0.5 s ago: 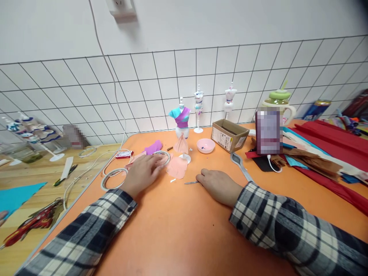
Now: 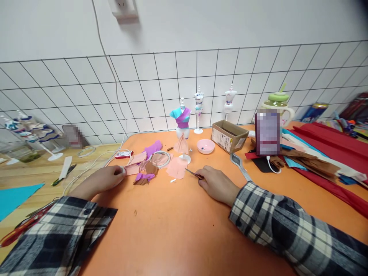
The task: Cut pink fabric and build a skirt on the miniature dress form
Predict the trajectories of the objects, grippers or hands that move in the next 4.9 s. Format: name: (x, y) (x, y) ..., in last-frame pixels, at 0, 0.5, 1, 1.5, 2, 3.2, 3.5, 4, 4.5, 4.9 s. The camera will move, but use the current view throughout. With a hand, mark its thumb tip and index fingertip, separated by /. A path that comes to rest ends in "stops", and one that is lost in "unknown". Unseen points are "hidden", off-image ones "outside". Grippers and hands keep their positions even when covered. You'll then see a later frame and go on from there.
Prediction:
small metal scissors: (197, 176) (196, 170) (201, 176) (199, 178) (196, 183) (194, 184) (197, 181) (185, 210) (187, 205) (187, 204)
large white tape roll: (133, 176) (155, 173) (179, 170) (170, 171) (173, 176) (164, 172) (159, 169) stops
right hand: (201, 181)/(198, 179) (192, 179)/(192, 175) (189, 184)/(195, 181) (188, 183)/(193, 181) (187, 186)/(190, 184) (183, 202)/(192, 188) (184, 190)/(189, 187) (181, 227)/(187, 214) (180, 219)/(189, 216) (180, 217)/(189, 215)

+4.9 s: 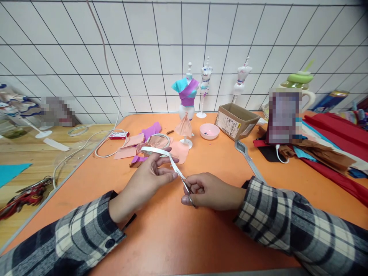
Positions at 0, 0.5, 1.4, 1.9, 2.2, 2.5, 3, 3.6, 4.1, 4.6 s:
left hand: (181, 173)/(173, 152) (180, 173)/(172, 156) (179, 175)/(174, 159) (179, 177)/(175, 158) (180, 177)/(175, 151) (180, 180)/(173, 144) (177, 170)/(167, 140) (180, 174)/(174, 154) (180, 175)/(173, 156) (180, 175)/(174, 158)
right hand: (180, 204)/(189, 201) (181, 202)/(191, 201) (182, 202)/(192, 202) (183, 206)/(196, 203) (183, 210)/(198, 207) (180, 211)/(198, 217) (178, 211)/(190, 213) (178, 206)/(187, 206) (179, 203)/(188, 205) (179, 203)/(189, 205)

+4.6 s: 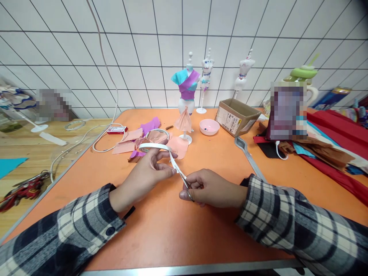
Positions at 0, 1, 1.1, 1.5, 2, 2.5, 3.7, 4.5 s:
small metal scissors: (186, 185) (187, 184) (187, 186) (193, 212) (191, 190) (186, 186) (187, 186) (185, 183)
left hand: (179, 169)/(173, 153) (178, 174)/(176, 151) (177, 173)/(176, 153) (175, 164)/(170, 148) (177, 167)/(172, 152) (180, 173)/(175, 154) (179, 175)/(178, 153) (179, 161)/(173, 139)
right hand: (178, 197)/(188, 199) (179, 201)/(196, 199) (179, 203)/(196, 201) (187, 228)/(191, 232) (181, 199)/(190, 206) (179, 200)/(189, 201) (180, 204)/(191, 198) (180, 201)/(189, 197)

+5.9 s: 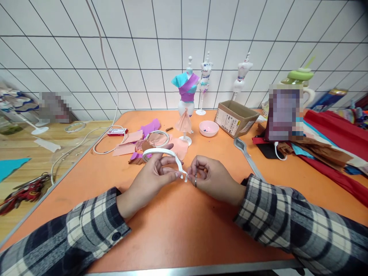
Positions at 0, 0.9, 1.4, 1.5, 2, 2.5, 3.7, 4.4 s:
small metal scissors: (196, 175) (199, 184) (191, 191) (191, 190) (190, 189) (190, 189) (191, 188) (210, 151)
large white tape roll: (160, 155) (150, 148) (154, 152) stops
left hand: (184, 173)/(177, 156) (180, 169)/(172, 144) (183, 174)/(178, 154) (183, 175)/(179, 155) (184, 178)/(179, 154) (185, 178)/(180, 151) (184, 179)/(180, 148) (182, 180)/(182, 152)
right hand: (190, 178)/(194, 176) (194, 204)/(189, 203) (184, 210)/(193, 208) (184, 210)/(192, 207) (182, 207)/(192, 202) (182, 207)/(191, 202) (186, 207)/(190, 199) (193, 162)/(199, 159)

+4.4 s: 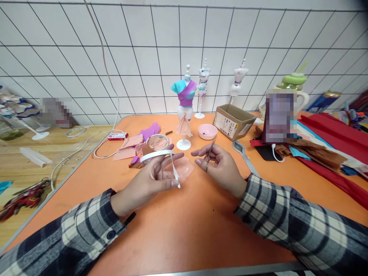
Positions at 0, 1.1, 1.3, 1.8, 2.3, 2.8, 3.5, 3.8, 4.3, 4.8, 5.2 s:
small metal scissors: (209, 154) (191, 193) (190, 193) (189, 191) (189, 191) (190, 192) (190, 191) (190, 189) (189, 189) (191, 189) (199, 162)
large white tape roll: (156, 156) (151, 157) (154, 159) (155, 160) (156, 159) (156, 160) (160, 155) (162, 158) (161, 159) (153, 160) (146, 152)
pink fabric piece: (182, 169) (182, 169) (182, 169) (182, 169) (182, 169) (182, 169) (182, 169) (182, 169) (182, 169) (182, 169) (190, 192)
left hand: (181, 183)/(181, 155) (183, 180)/(175, 148) (184, 184)/(179, 153) (186, 184)/(180, 148) (187, 184)/(175, 142) (187, 183)/(177, 143) (178, 182)/(182, 157) (182, 176)/(178, 149) (181, 176)/(175, 151) (184, 172)/(174, 151) (171, 159)/(164, 147)
right hand: (192, 165)/(198, 162) (185, 215)/(194, 208) (183, 213)/(193, 208) (181, 212)/(193, 204) (182, 211)/(194, 205) (181, 211)/(194, 205) (186, 213)/(191, 201) (188, 208)/(193, 195) (188, 207)/(193, 196) (183, 206)/(197, 211) (189, 177)/(193, 178)

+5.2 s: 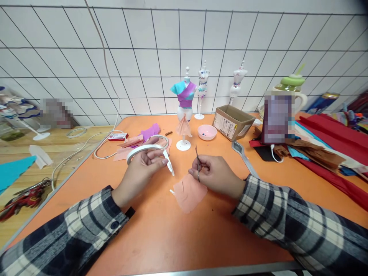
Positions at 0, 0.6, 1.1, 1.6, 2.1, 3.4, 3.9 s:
small metal scissors: (198, 163) (169, 148) (183, 161) (183, 157) (195, 148) (178, 177) (184, 178)
large white tape roll: (146, 153) (126, 146) (142, 155) (145, 157) (140, 156) (142, 158) (134, 155)
pink fabric piece: (189, 192) (163, 151) (173, 154) (174, 163) stops
left hand: (170, 160)/(164, 148) (148, 145)/(137, 129) (167, 159)/(158, 142) (174, 164)/(168, 151) (169, 159)/(154, 137) (173, 170)/(159, 136) (168, 163)/(150, 132)
right hand: (189, 177)/(193, 179) (168, 158)/(171, 153) (171, 168)/(171, 169) (179, 165)/(178, 164) (182, 153)/(182, 149) (172, 191)/(185, 189) (175, 192)/(187, 197)

